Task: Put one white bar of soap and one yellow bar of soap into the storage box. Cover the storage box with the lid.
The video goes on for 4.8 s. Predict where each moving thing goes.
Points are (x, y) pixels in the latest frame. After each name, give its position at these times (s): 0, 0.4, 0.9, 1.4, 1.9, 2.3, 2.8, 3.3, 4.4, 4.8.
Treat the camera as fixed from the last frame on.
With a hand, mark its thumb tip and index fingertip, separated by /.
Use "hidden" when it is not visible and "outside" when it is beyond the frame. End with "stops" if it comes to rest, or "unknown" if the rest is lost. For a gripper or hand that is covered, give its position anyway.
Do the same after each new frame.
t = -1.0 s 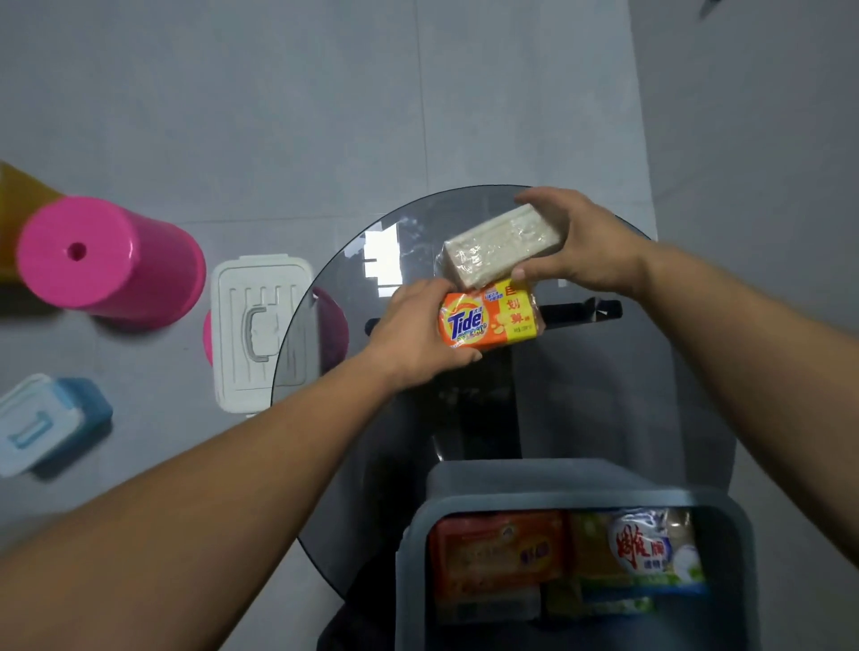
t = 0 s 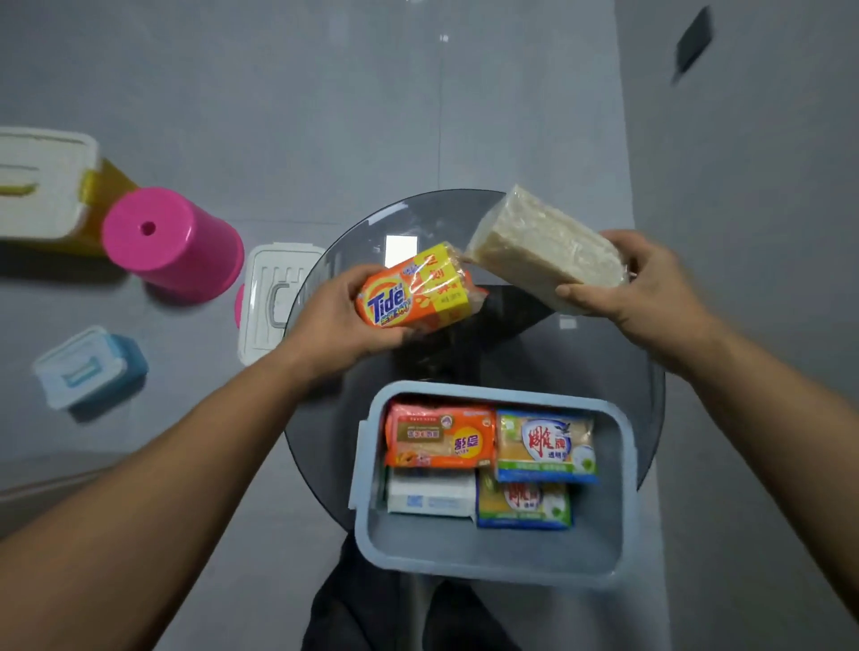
white wrapped soap bar: (548, 252) (602, 455) (479, 584) (436, 541) (421, 543) (421, 543) (421, 543) (421, 543) (421, 543) hidden
yellow-orange Tide soap bar: (416, 291) (394, 429) (374, 439) (390, 435) (439, 456) (608, 555) (573, 548) (561, 536) (527, 540) hidden
left hand: (411, 338)/(394, 278) (398, 465)/(382, 384) (381, 466)/(366, 389) (392, 462)/(380, 384) (427, 481)/(421, 397) (565, 576)/(557, 466) (554, 570)/(545, 470) (540, 523)/(531, 465) (278, 342)/(280, 353) (210, 338)/(206, 362)
right hand: (560, 291)/(579, 245) (615, 483)/(617, 400) (506, 579)/(509, 513) (461, 548)/(468, 480) (536, 483)/(520, 488) (682, 499)/(628, 489) (604, 516)/(607, 515) (584, 510)/(634, 488) (385, 310)/(396, 299) (230, 239)/(250, 235)

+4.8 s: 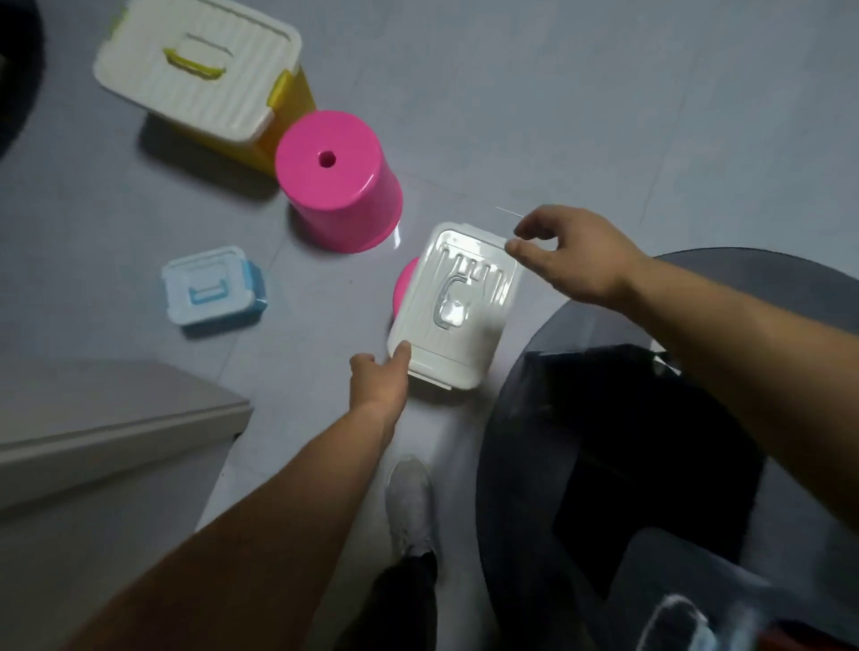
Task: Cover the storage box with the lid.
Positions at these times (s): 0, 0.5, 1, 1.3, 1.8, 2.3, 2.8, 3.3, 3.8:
white box lid with gray handle: (456, 305) (451, 302) (426, 248) (496, 203) outside outside outside outside outside
left hand: (406, 340)/(379, 357) (424, 330)/(418, 351) (389, 299)/(359, 315) (393, 235)/(360, 228) outside outside outside/(641, 604) outside/(681, 645) outside/(696, 640)
right hand: (508, 242)/(516, 236) (448, 239)/(474, 219) (456, 171)/(479, 165) (650, 98)/(643, 133) outside outside outside outside outside

